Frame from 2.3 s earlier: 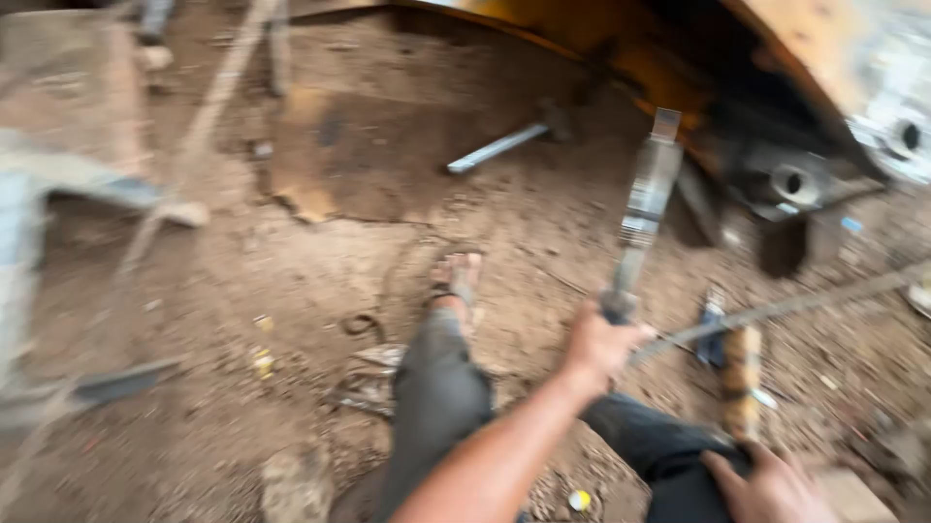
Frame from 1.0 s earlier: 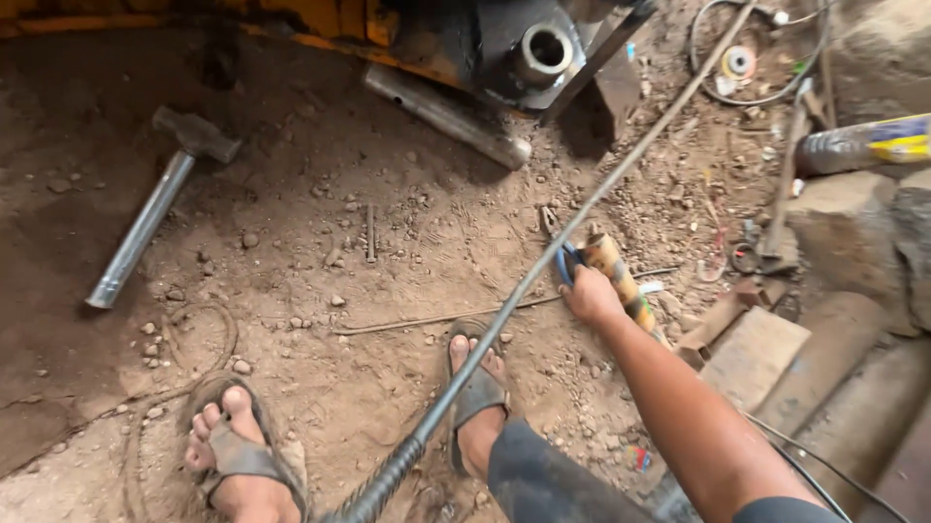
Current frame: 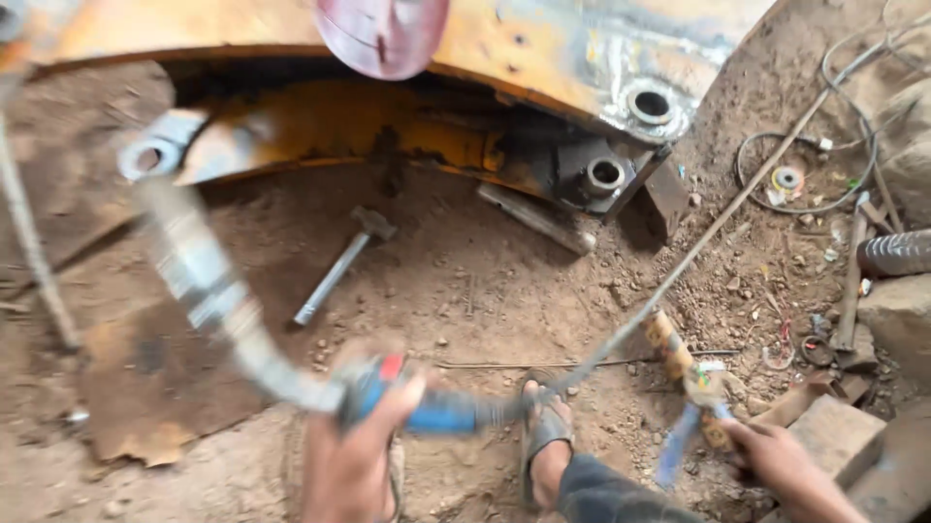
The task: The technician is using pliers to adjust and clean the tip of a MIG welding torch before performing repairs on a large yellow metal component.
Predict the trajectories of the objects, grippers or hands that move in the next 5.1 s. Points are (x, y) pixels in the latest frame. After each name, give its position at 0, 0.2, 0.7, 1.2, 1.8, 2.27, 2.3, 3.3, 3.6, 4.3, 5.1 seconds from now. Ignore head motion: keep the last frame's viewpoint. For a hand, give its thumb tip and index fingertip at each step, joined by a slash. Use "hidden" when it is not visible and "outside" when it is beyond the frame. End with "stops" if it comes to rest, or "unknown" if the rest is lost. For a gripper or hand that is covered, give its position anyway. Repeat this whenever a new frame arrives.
MIG welding torch: (332, 395) (420, 332) (462, 373) (463, 376) (461, 368) (458, 367) (458, 368) (454, 367) (459, 374) (471, 372) (476, 348)
blue-handled pliers: (694, 414) (806, 392) (644, 310) (616, 342) (623, 319) (628, 319) (626, 319) (659, 306) (632, 324) (655, 348) (675, 362)
cylindrical metal torch nozzle: (180, 235) (452, 188) (543, 320) (535, 336) (535, 315) (525, 318) (527, 319) (524, 311) (533, 330) (552, 341) (557, 325)
left hand: (414, 396)/(401, 368) (451, 367)/(445, 342) (462, 402)/(470, 377) (464, 407)/(470, 377) (459, 395)/(466, 366) (457, 392)/(463, 359) (455, 392)/(463, 362) (454, 394)/(460, 361) (454, 397)/(461, 374) (456, 398)/(460, 377) (466, 379)/(467, 360)
right hand: (725, 422)/(729, 447) (801, 423)/(782, 409) (647, 372)/(624, 337) (637, 393)/(614, 372) (632, 376)/(615, 361) (634, 362)/(646, 355) (633, 362)/(646, 355) (649, 354)/(644, 339) (636, 368)/(647, 352) (668, 386)/(679, 371) (695, 406)/(698, 396)

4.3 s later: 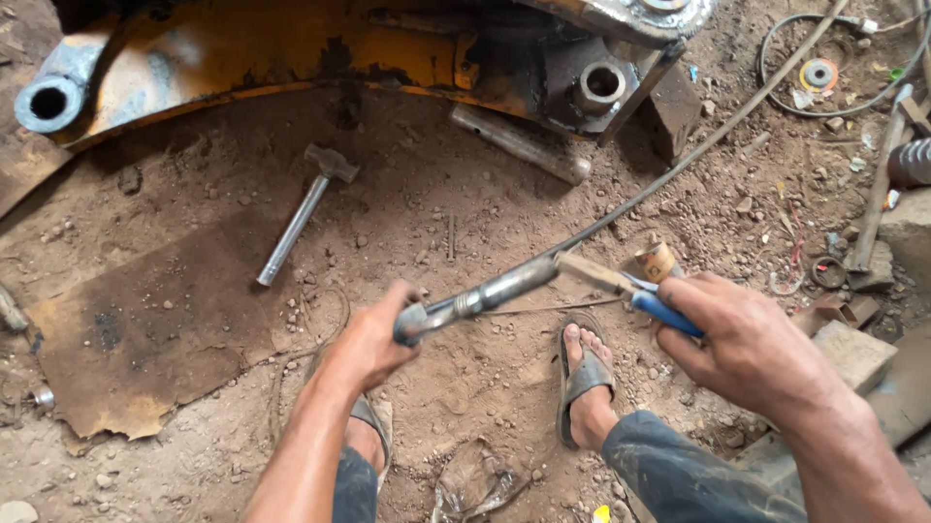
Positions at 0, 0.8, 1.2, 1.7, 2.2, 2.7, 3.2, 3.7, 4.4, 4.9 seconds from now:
MIG welding torch: (432, 320) (437, 292) (447, 303) (449, 316) (446, 308) (450, 308) (451, 303) (458, 305) (418, 311) (436, 329)
blue-handled pliers: (637, 295) (654, 303) (658, 310) (655, 334) (688, 300) (674, 287) (764, 290) (648, 301) (637, 312) (653, 345)
cylindrical metal torch nozzle: (522, 279) (524, 257) (544, 277) (542, 304) (542, 277) (540, 287) (543, 277) (545, 269) (486, 284) (516, 312)
left hand: (416, 350)/(420, 327) (427, 328)/(428, 306) (432, 331)/(436, 307) (426, 324)/(432, 318) (434, 320)/(436, 305) (435, 329)/(438, 305) (433, 314)/(434, 306) (434, 317)/(432, 307) (413, 336)/(415, 304) (423, 328)/(420, 317)
right hand: (652, 332)/(665, 314) (682, 348)/(686, 335) (687, 356)/(693, 337) (675, 363)/(688, 355) (681, 344)/(683, 327) (681, 325)/(705, 331) (732, 321)/(722, 321) (651, 345)/(669, 357) (662, 360)/(685, 346) (680, 388)/(689, 370)

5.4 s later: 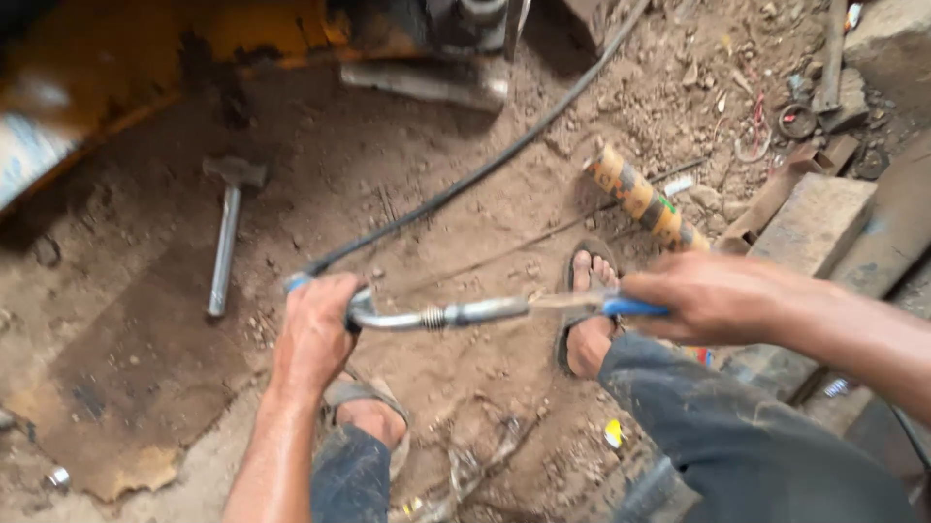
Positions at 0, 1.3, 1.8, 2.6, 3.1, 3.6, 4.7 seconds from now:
MIG welding torch: (386, 320) hidden hidden (366, 242) (368, 246) (372, 264) (349, 271)
blue-handled pliers: (608, 304) outside outside (535, 205) (563, 145) (604, 125) (515, 220)
cylindrical metal torch nozzle: (495, 309) outside outside hidden hidden hidden hidden
right hand: (638, 330)/(630, 308) outside outside (524, 262)/(536, 259) (558, 191)/(583, 196) (591, 174)/(600, 173) (550, 275)/(548, 259)

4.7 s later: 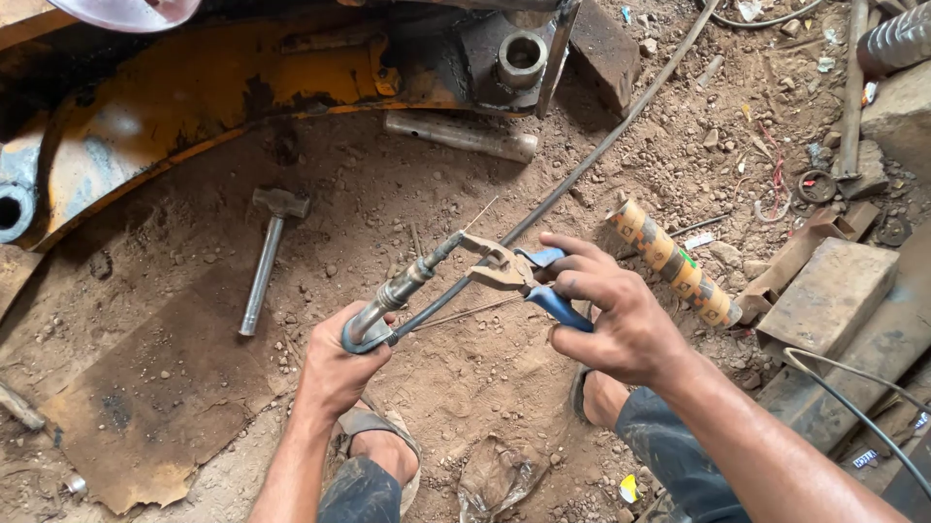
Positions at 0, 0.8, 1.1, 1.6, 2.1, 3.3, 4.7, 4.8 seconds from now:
MIG welding torch: (371, 315) (386, 342) (387, 343) (387, 343) (381, 336) (385, 334) (388, 328) (392, 330)
blue-handled pliers: (529, 278) (529, 292) (527, 293) (531, 295) (583, 246) (525, 278) (558, 273) (540, 282)
left hand: (388, 350)/(391, 329) (395, 375)/(406, 337) (395, 376)/(405, 336) (395, 377)/(405, 339) (391, 366)/(397, 329) (393, 343)/(390, 317) (395, 335)/(388, 312) (401, 333)/(390, 310)
right hand: (562, 332)/(561, 317) (559, 336)/(569, 322) (558, 337)/(571, 322) (561, 340)/(564, 317) (586, 291)/(571, 266) (543, 330)/(561, 312) (576, 329)/(582, 306) (569, 335)/(578, 326)

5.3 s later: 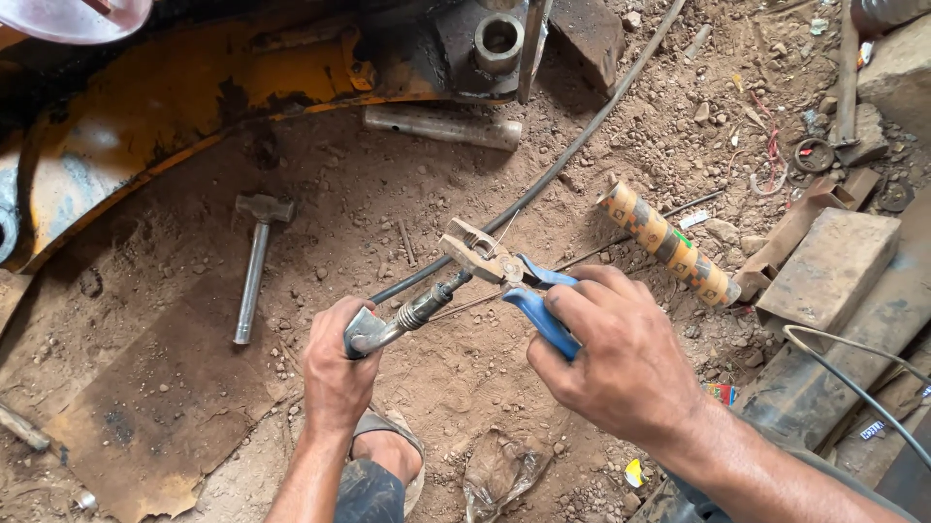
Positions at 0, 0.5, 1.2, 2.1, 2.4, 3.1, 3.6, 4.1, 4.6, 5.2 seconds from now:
MIG welding torch: (381, 333) (389, 318) (371, 324) (356, 353) (365, 358) (366, 357) (362, 345) (365, 351) (369, 354) (363, 327)
blue-handled pliers: (516, 279) (535, 257) (592, 206) (482, 304) (479, 315) (477, 322) (493, 287) (485, 299) (479, 308) (523, 232)
left hand: (386, 334)/(371, 307) (392, 326)/(382, 303) (383, 351)/(376, 315) (379, 395)/(382, 361) (382, 402)/(396, 357) (385, 402)/(398, 364) (389, 398)/(399, 362) (390, 400)/(403, 365) (395, 402)/(406, 366) (392, 383)/(398, 348)
right hand: (539, 336)/(557, 318) (556, 293)/(574, 296) (593, 264)/(583, 245) (508, 349)/(529, 333) (504, 356)/(529, 338) (504, 357)/(526, 338) (518, 344)/(528, 327) (511, 346)/(531, 328) (509, 349)/(518, 330) (539, 286)/(552, 286)

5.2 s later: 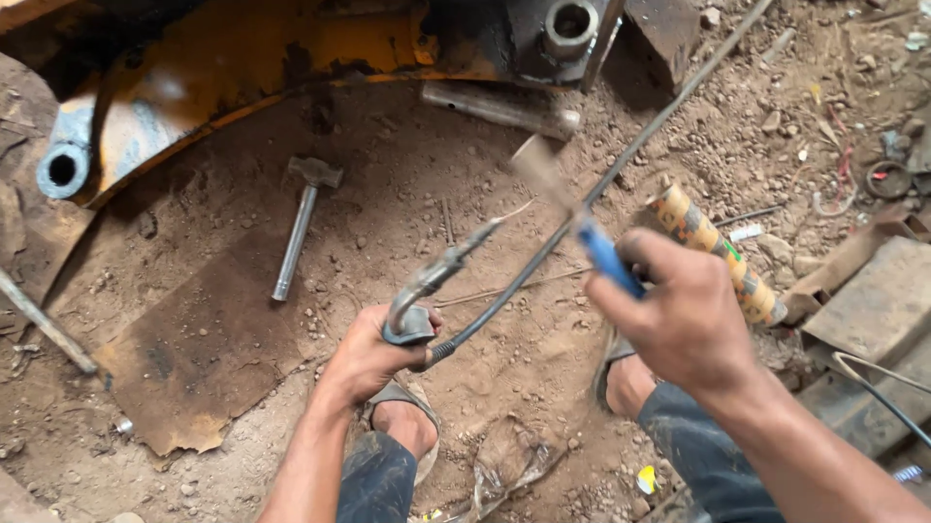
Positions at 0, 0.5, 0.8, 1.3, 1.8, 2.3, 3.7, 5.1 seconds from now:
MIG welding torch: (404, 302) (381, 292) (379, 293) (403, 297) (419, 296) (424, 294) (442, 273) (421, 270)
blue-handled pliers: (585, 225) (570, 236) (557, 246) (553, 247) (558, 239) (563, 233) (574, 206) (646, 158)
left hand: (428, 360)/(436, 326) (424, 346)/(419, 318) (423, 346)/(419, 317) (435, 347)/(434, 320) (436, 346)/(438, 320) (435, 345)/(434, 328) (438, 318)/(438, 309) (428, 320)/(426, 307)
right hand: (596, 282)/(608, 283) (577, 304)/(565, 275) (569, 316)/(557, 295) (560, 312)/(559, 299) (564, 290)/(561, 282) (568, 285)/(569, 279) (574, 261)/(568, 258) (585, 237)/(576, 233)

